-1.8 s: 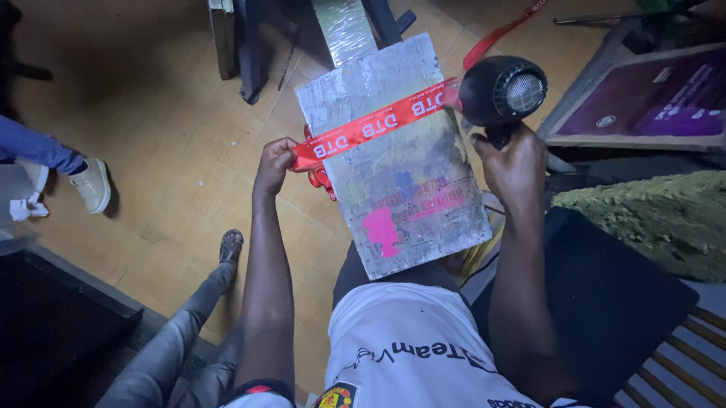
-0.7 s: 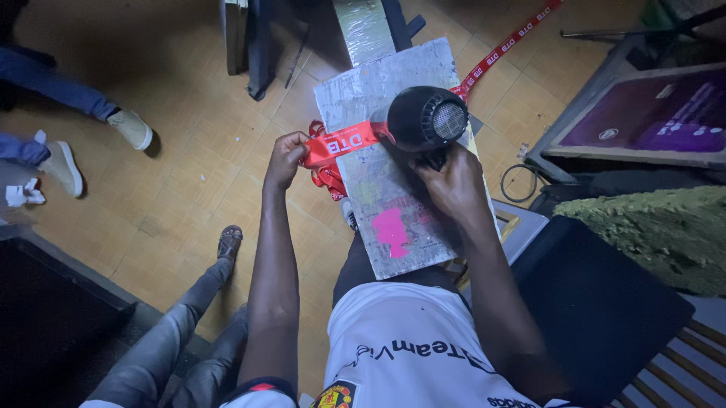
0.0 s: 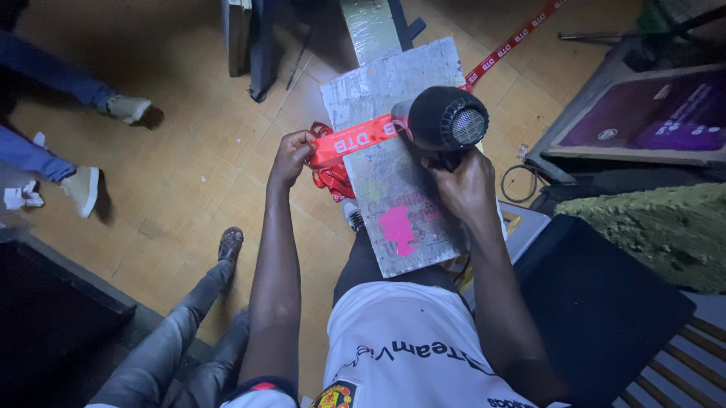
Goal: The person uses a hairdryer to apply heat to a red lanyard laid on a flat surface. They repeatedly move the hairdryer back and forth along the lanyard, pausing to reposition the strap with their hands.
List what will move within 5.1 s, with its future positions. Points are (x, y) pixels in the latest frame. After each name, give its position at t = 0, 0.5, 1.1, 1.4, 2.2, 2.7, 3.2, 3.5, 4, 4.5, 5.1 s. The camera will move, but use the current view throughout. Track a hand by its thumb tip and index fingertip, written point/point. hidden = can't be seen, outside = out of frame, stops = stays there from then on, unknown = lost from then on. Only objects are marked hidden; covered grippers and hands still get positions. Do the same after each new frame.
black hairdryer: (444, 122) (438, 126) (409, 132) (401, 135) (380, 138) (376, 147) (398, 146) (379, 146) (414, 138) (429, 164) (438, 171)
red DTB lanyard: (374, 131) (375, 130) (356, 139) (348, 141) (337, 143) (335, 143) (351, 133) (335, 148) (359, 139) (400, 119) (406, 117)
left hand: (316, 148)/(317, 148) (316, 148)/(319, 148) (316, 148)/(318, 150) (316, 148)/(317, 148) (319, 148)/(322, 146) (318, 144)/(320, 143) (321, 144)/(324, 141) (326, 150)/(327, 147) (321, 151)/(320, 147) (336, 150)/(336, 145) (346, 146)/(348, 142)
right hand: (430, 164)/(448, 155) (434, 165)/(450, 160) (412, 172)/(424, 164) (401, 175)/(411, 156) (384, 179)/(390, 170) (387, 184)/(393, 178) (398, 187)/(409, 179) (387, 185)/(394, 175) (404, 179)/(413, 168) (419, 195)/(425, 197) (406, 156)/(411, 161)

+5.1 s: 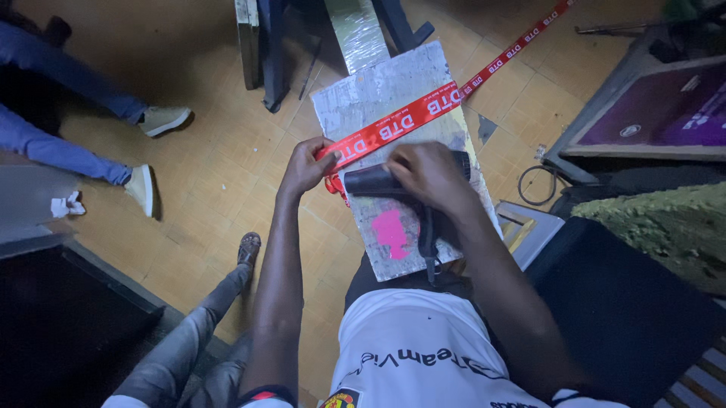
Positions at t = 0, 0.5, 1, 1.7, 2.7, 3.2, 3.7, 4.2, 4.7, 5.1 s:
red DTB lanyard: (395, 125) (372, 139) (385, 128) (381, 129) (392, 130) (388, 132) (391, 129) (393, 133) stops
left hand: (337, 155)/(339, 151) (338, 148)/(340, 150) (314, 145)/(317, 153) (337, 129)/(334, 121) (323, 148)/(325, 149) (306, 153)/(312, 151) (311, 155)/(316, 155) (318, 158)/(319, 163) stops
right hand: (387, 163)/(394, 168) (387, 132)/(390, 127) (448, 102)/(456, 106) (417, 114)/(424, 119) (459, 103)/(450, 106) (468, 98)/(456, 96) (462, 91)/(462, 89) (466, 92)/(463, 92) (458, 95)/(461, 94) (456, 96)/(459, 94)

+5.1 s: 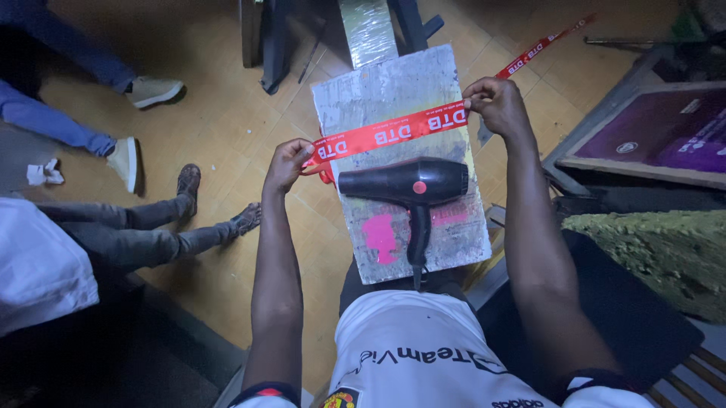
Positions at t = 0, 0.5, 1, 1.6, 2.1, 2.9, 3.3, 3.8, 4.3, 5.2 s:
black hairdryer: (412, 185) (412, 185) (412, 185) (410, 186) (444, 187) (497, 152) (496, 152) (487, 141) (508, 131) (453, 134)
right hand: (463, 99)/(466, 97) (472, 104)/(466, 100) (462, 108)/(460, 101) (406, 231)/(423, 212) (421, 212)/(428, 218) (464, 179)/(473, 182) (475, 181)/(483, 184) (467, 171)/(481, 175) (484, 167)/(495, 172) (449, 166)/(466, 173)

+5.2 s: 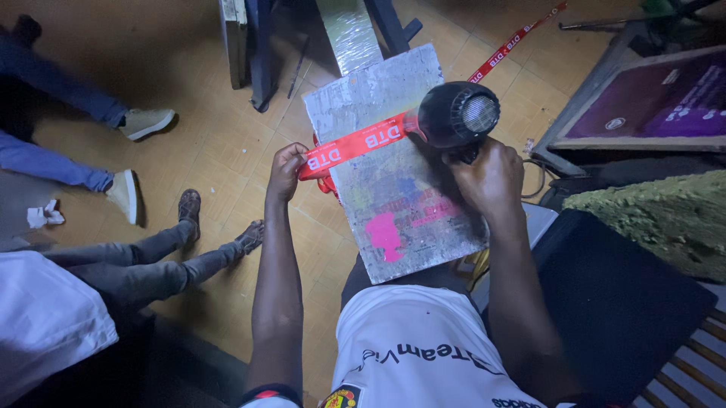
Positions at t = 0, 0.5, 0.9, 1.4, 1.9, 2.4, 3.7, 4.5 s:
black hairdryer: (456, 118) (420, 126) (406, 131) (364, 140) (352, 148) (355, 152) (369, 147) (376, 154)
red DTB lanyard: (377, 136) (363, 140) (354, 144) (330, 155) (319, 161) (321, 159) (333, 158) (338, 156)
left hand: (308, 158)/(309, 158) (310, 154)/(313, 154) (312, 153)/(314, 156) (307, 146)/(314, 155) (296, 138)/(318, 152) (291, 136)/(315, 151) (318, 164)/(319, 160) (325, 165)/(325, 165)
right hand: (452, 154)/(469, 159) (425, 162)/(441, 162) (405, 162)/(426, 163) (376, 171)/(387, 170) (370, 180)/(380, 181) (373, 181)/(382, 183) (384, 177)/(392, 181) (385, 185)/(398, 185)

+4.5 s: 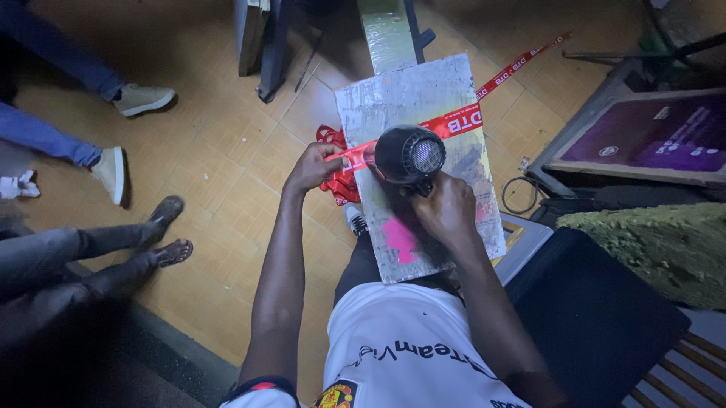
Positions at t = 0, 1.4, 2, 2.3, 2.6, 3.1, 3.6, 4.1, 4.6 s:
black hairdryer: (408, 158) (432, 155) (391, 172) (455, 152) (476, 144) (442, 184) (430, 191) stops
red DTB lanyard: (361, 155) (367, 155) (410, 138) (392, 146) (399, 143) (412, 135) (413, 136) (434, 130) (408, 134)
left hand: (347, 163)/(346, 164) (341, 137)/(342, 161) (340, 139)/(342, 159) (347, 154)/(343, 161) (348, 159)/(344, 161) (349, 155)/(345, 160) (359, 162)/(355, 160) (367, 161)/(371, 157) (341, 148)/(342, 147)
right hand: (415, 189)/(426, 191) (433, 191)/(443, 191) (409, 204)/(414, 200) (458, 190)/(470, 191) (472, 177)/(482, 180) (434, 213)/(441, 219) (430, 232)/(451, 231) (375, 163)/(370, 151) (453, 126)/(452, 125)

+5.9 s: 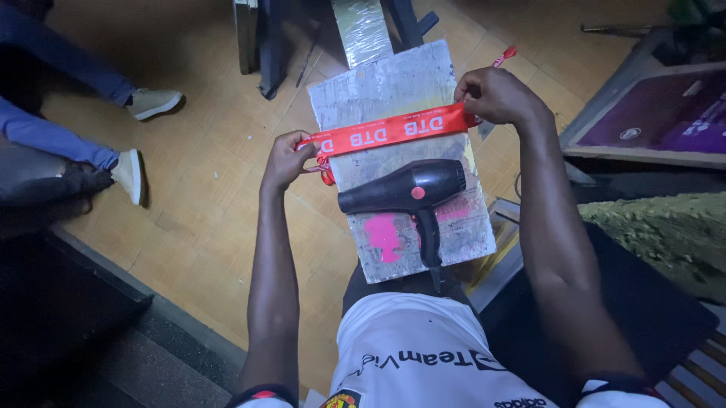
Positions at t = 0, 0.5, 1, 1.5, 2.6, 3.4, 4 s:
black hairdryer: (412, 190) (412, 190) (412, 190) (412, 190) (412, 189) (485, 152) (485, 132)
left hand: (316, 148)/(316, 148) (324, 146)/(322, 151) (317, 146)/(321, 152) (321, 146)/(320, 151) (319, 137)/(325, 136) stops
right hand: (467, 106)/(460, 105) (472, 101)/(466, 98) (469, 98)/(468, 97) (465, 95)/(469, 93) (418, 219)/(437, 212) (457, 179)/(461, 186) (454, 157)/(477, 148)

